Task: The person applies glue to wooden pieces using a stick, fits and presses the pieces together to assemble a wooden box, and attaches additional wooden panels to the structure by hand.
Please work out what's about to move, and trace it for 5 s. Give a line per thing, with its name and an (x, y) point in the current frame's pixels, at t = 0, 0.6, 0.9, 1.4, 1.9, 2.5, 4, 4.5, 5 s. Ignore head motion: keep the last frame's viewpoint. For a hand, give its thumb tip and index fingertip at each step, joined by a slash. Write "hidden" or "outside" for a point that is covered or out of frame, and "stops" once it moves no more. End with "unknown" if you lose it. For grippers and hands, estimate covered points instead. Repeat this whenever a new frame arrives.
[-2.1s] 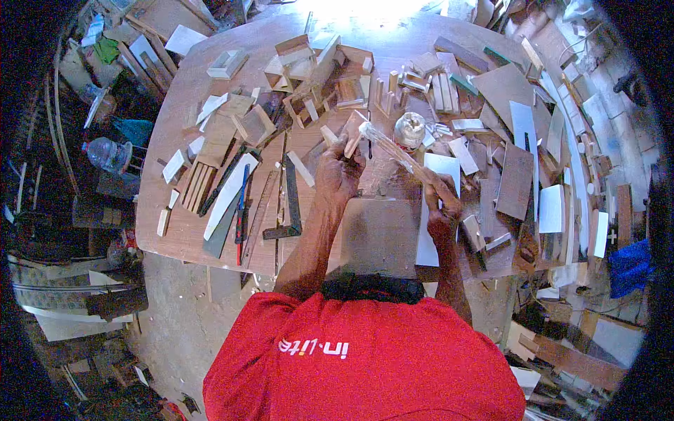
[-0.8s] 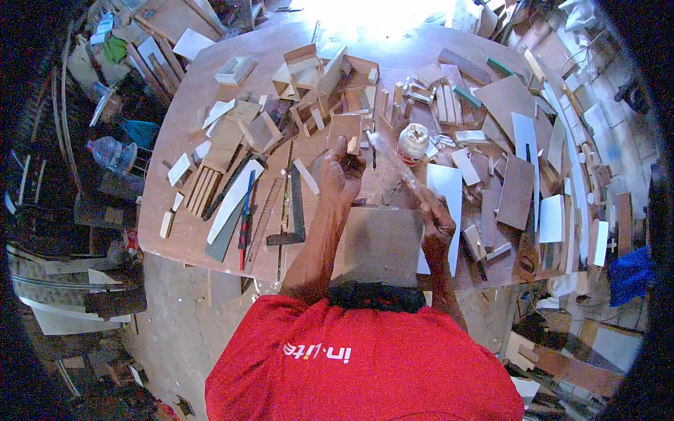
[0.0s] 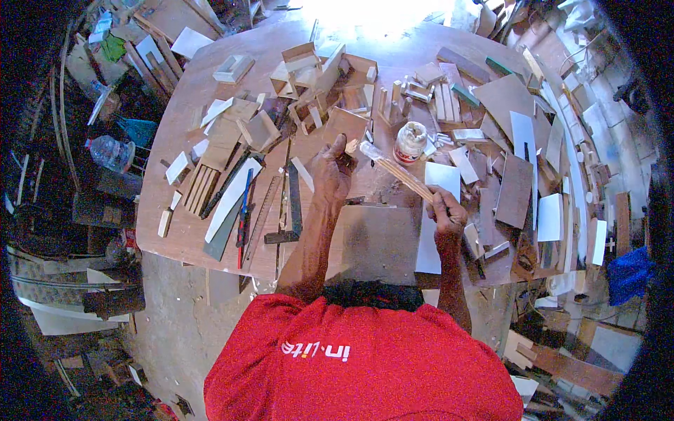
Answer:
wooden glue stick: (402, 175) (408, 168) (417, 160) (400, 159) (397, 166) (384, 174) (382, 169) (380, 185) (457, 142)
small plywood panel with wooden strip: (345, 129) (347, 133) (350, 137) (345, 133) (345, 128) (341, 128) (338, 125) (333, 127) (315, 125)
left hand: (336, 139)/(341, 143) (338, 140)/(340, 148) (340, 144)/(344, 151) (342, 141)/(342, 147) (338, 137)/(344, 141) (335, 134)/(340, 140) (329, 133)/(337, 135) (319, 132)/(333, 137) (302, 132)/(303, 121)
right hand: (436, 194)/(428, 188) (442, 186)/(435, 182) (449, 183)/(442, 178) (426, 195)/(423, 180) (419, 200)/(419, 186) (410, 204)/(408, 189) (406, 205)/(405, 192) (405, 214)/(403, 199) (472, 150)/(472, 142)

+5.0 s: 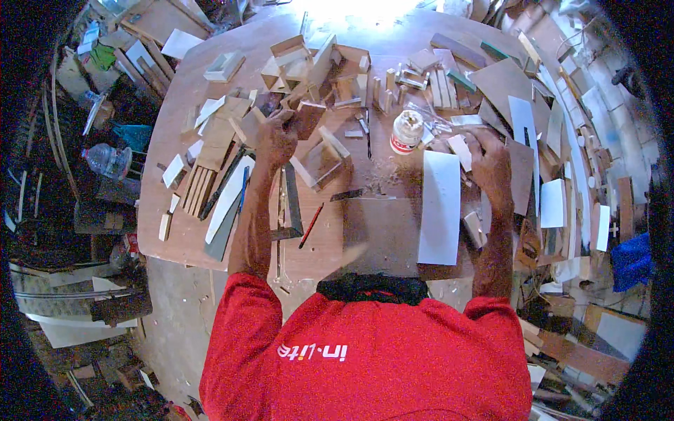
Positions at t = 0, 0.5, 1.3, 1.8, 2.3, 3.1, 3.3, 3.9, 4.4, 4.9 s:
wooden glue stick: (455, 129) (429, 108) (411, 105) hidden hidden (424, 113) stops
small plywood panel with wooden strip: (307, 119) (308, 129) (305, 132) (307, 133) (308, 133) (310, 133) (310, 135) (312, 135) (312, 136) (305, 142)
left hand: (295, 127)/(295, 116) (296, 136)/(299, 125) (295, 139)/(297, 132) (300, 136)/(299, 131) (299, 139)/(299, 134) (300, 138)/(299, 134) (302, 138)/(301, 134) (302, 138)/(301, 135) (302, 137)/(299, 135) (301, 137)/(293, 132)
right hand: (471, 137)/(470, 128) (449, 101)/(454, 102) (407, 98)/(403, 90) (406, 108)/(403, 97) (398, 116)/(397, 105) (345, 157)/(341, 141) (344, 157)/(340, 139) (345, 156)/(339, 142) stops

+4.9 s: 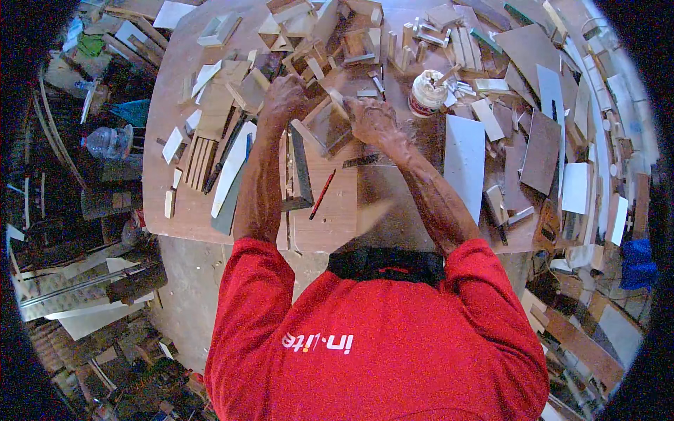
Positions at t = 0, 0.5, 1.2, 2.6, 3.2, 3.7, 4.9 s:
open square wooden box: (325, 124) (327, 124) (330, 123) (343, 119) (345, 116) stops
left hand: (307, 98)/(299, 93) (307, 99)/(303, 95) (313, 110)/(312, 107) (312, 120)/(316, 123) (324, 132)/(323, 129) (327, 129)/(316, 110) (322, 133)/(322, 110)
right hand: (357, 117)/(350, 107) (355, 116)/(349, 106) (353, 115)/(347, 105) (372, 118)/(376, 110) (335, 118)/(343, 109) (333, 127)/(341, 120) (333, 126)/(342, 124)

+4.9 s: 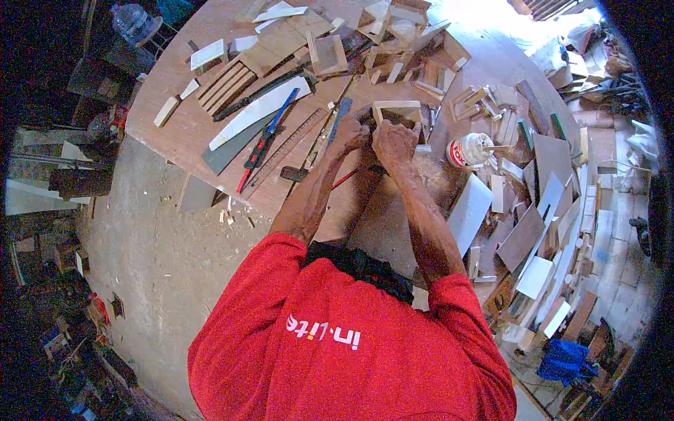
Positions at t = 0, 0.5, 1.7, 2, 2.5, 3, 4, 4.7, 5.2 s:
left hand: (360, 128)/(371, 108) (369, 131)/(370, 109) (386, 164)/(370, 126) (388, 165)/(371, 125) (385, 164)/(373, 140) (383, 166)/(379, 154) (384, 165)/(379, 154) (397, 162)/(380, 127) (398, 155)/(377, 121)
right hand: (379, 129)/(387, 132) (421, 147)/(425, 141) (391, 160)/(400, 122) (390, 162)/(399, 124) (403, 167)/(405, 141) (395, 174)/(391, 148) (400, 153)/(411, 132) (380, 134)/(389, 134) (381, 135)/(387, 131)

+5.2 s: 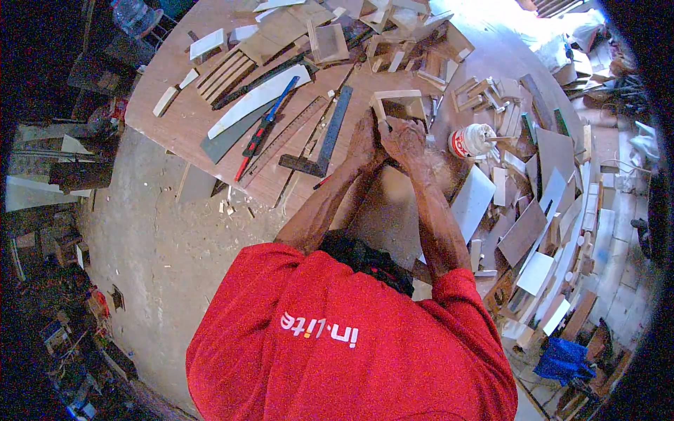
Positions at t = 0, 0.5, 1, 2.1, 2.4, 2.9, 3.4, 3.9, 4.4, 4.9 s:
left hand: (399, 144)/(378, 110) (396, 147)/(376, 109) (380, 148)/(368, 105) (384, 108)/(380, 97) (370, 114)/(373, 97) (369, 135)/(370, 115) (369, 135)/(372, 119) (371, 141)/(370, 118) (373, 139)/(371, 120) (363, 130)/(365, 120)
right hand: (382, 123)/(388, 120) (382, 125)/(389, 121) (420, 125)/(421, 119) (389, 156)/(392, 153) (395, 151)/(396, 151) (413, 151)/(417, 144) (413, 156)/(414, 150) (414, 152)/(415, 149) (407, 147)/(411, 145) (417, 149)/(416, 147)

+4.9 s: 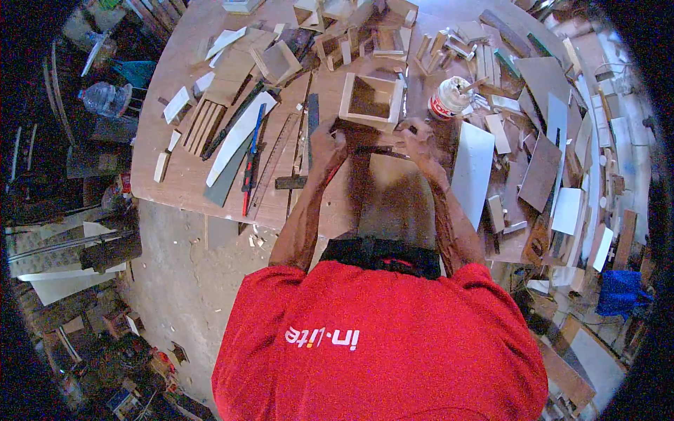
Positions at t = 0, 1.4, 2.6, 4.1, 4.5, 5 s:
left hand: (342, 129)/(340, 119) (347, 112)/(345, 110) (347, 111)/(345, 109) (345, 104)/(350, 108) (345, 106)/(348, 108) (344, 110)/(342, 95)
right hand: (401, 128)/(401, 125) (395, 123)/(397, 119) (399, 117)/(401, 118) (400, 106)/(399, 106) (401, 108)/(400, 107) (404, 120)/(411, 95)

